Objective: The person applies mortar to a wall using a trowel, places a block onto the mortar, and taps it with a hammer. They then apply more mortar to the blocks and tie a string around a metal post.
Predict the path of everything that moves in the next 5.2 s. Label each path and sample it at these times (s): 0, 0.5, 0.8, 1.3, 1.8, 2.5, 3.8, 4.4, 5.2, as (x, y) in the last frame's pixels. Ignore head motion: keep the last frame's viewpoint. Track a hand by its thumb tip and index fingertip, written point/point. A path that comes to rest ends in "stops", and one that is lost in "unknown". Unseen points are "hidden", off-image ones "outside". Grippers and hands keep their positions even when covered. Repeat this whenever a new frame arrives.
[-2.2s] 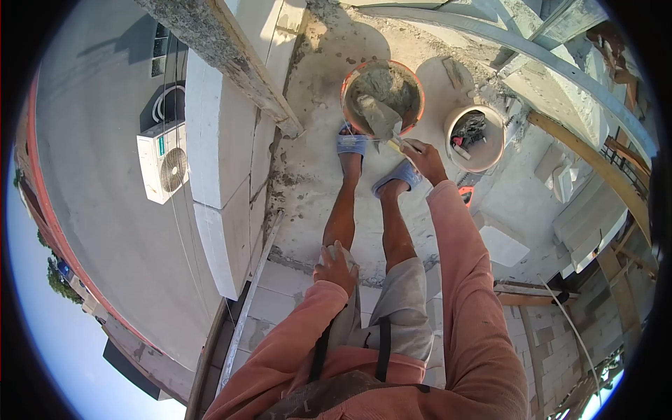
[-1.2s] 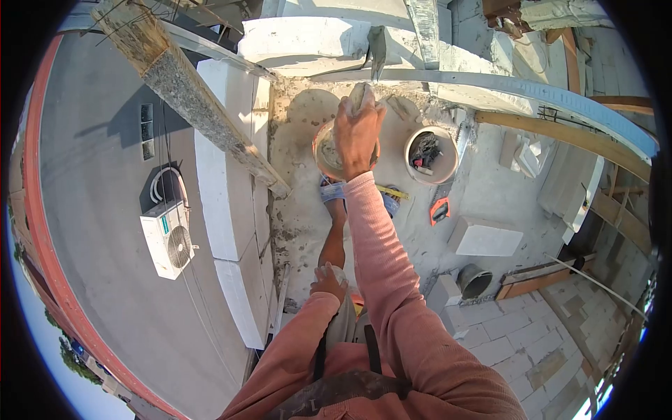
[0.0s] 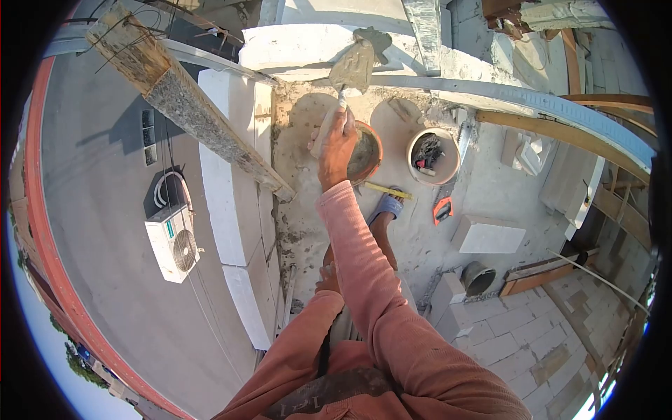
masonry trowel with wooden handle: (344, 88) (345, 77) (360, 88) (375, 84) (355, 85) (355, 101) (447, 234) (439, 162) (405, 89)
right hand: (342, 108)/(332, 109) (360, 92)/(343, 93) (374, 114)/(356, 109) (347, 114)/(370, 100) (352, 104)/(348, 98) (354, 119)/(348, 114) (448, 255)/(445, 248) (444, 185)/(446, 173) (417, 108)/(416, 95)

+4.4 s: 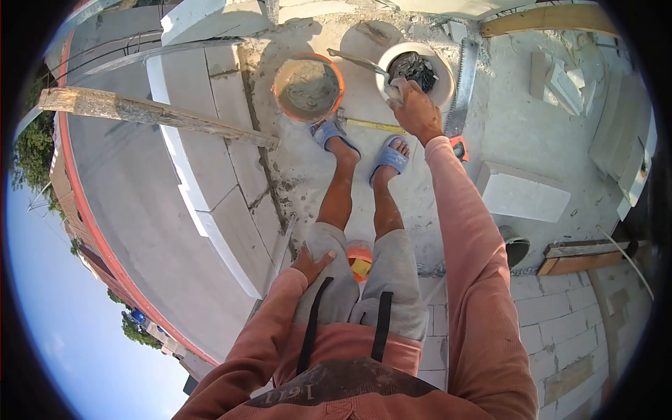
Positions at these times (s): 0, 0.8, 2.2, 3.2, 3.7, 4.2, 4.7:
masonry trowel with wooden handle: (378, 72) (318, 2) (359, 61) (359, 76) hidden hidden outside
left hand: (334, 255)/(304, 243) (330, 247)/(308, 244) (336, 245)/(312, 237) (302, 220)/(287, 212) (239, 188)/(251, 188) (228, 177)/(242, 178) (246, 265)/(257, 273)
right hand: (392, 102)/(397, 87) (334, 16)/(336, 3) (385, 56)/(371, 50) (370, 83)/(396, 82) unknown

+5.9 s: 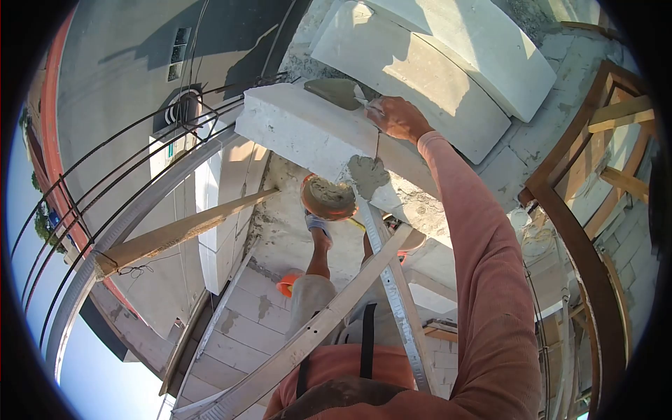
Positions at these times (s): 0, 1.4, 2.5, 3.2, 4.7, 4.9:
masonry trowel with wooden handle: (359, 100) (320, 94) (387, 124) (433, 106) outside outside
left hand: (296, 345)/(297, 344) (302, 344)/(304, 343) (305, 347)/(310, 347) (275, 329)/(277, 327) outside outside
right hand: (368, 112)/(375, 113) (320, 112)/(333, 113) (393, 114)/(398, 123) (445, 101)/(445, 107) outside outside

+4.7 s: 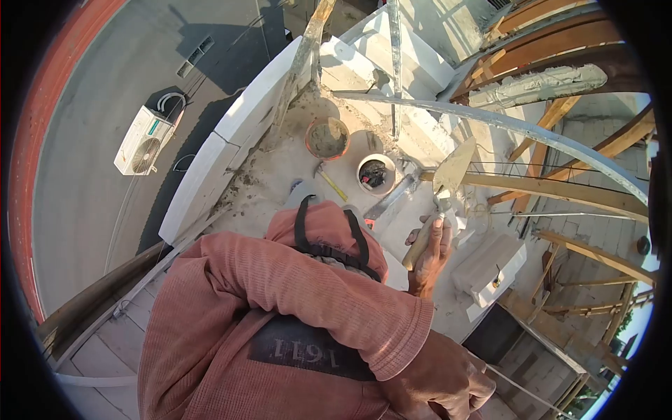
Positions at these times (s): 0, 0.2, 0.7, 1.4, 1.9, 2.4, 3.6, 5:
masonry trowel with wooden handle: (441, 197) (452, 221) (476, 244) (471, 233) (446, 222) (428, 209) (448, 205) (452, 197)
left hand: outside outside (512, 385)/(503, 389) (525, 371)/(516, 375) (518, 338)/(507, 342) unknown
right hand: (443, 223)/(431, 218) (448, 245)/(438, 242) (476, 261)/(466, 258) (473, 250)/(465, 245) (452, 237)/(436, 244) (427, 221)/(419, 226) (447, 220)/(445, 221) (455, 212)/(455, 208)

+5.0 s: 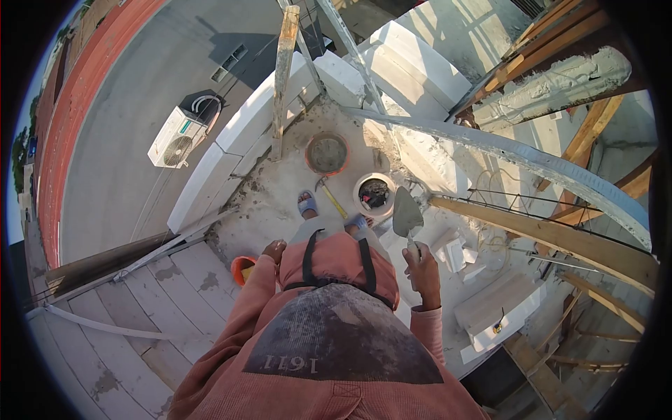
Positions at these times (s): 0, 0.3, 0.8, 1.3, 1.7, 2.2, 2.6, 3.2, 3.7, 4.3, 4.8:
masonry trowel with wooden handle: (408, 232) (403, 233) (402, 237) (403, 240) (403, 239) (402, 238) (403, 237) (404, 238) (403, 238) (381, 227) (327, 197)
left hand: (286, 245)/(285, 244) (286, 238)/(284, 235) (281, 245)/(278, 241) (284, 238)/(281, 236) (283, 238)/(281, 236) (284, 241)/(282, 239) (284, 239)/(282, 237) (285, 241)/(283, 238) (285, 240)/(284, 237) (285, 240)/(278, 237) (291, 218)/(281, 211)
right hand: (406, 251)/(413, 245) (401, 252)/(409, 246) (397, 255)/(406, 250) (399, 257)/(408, 252) (399, 256)/(410, 250) (398, 256)/(409, 248) (398, 255)/(410, 248) (399, 255)/(408, 251) (399, 257)/(410, 250) (374, 247)/(384, 244) (325, 213)/(331, 207)

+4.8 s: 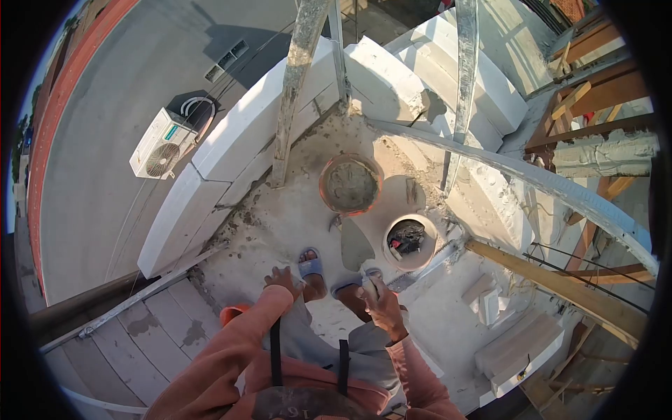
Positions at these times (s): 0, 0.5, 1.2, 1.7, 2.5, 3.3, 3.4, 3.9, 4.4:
masonry trowel with wooden handle: (363, 267) (371, 201) (372, 205) (373, 211) (370, 213) (362, 210) (361, 209) (368, 203) (367, 204)
left hand: (302, 284)/(287, 269) (285, 203)/(277, 204) (306, 213)/(301, 208) (304, 178)/(303, 174) (305, 180)/(308, 175) (313, 184)/(312, 175) (312, 184)/(311, 175) (312, 179)/(313, 176) (309, 177)/(309, 170)
right hand: (361, 293)/(369, 281) (376, 222)/(378, 215) (373, 222)/(376, 212) (374, 225)/(377, 215) (371, 227)/(373, 220) (363, 219)/(364, 211) stops

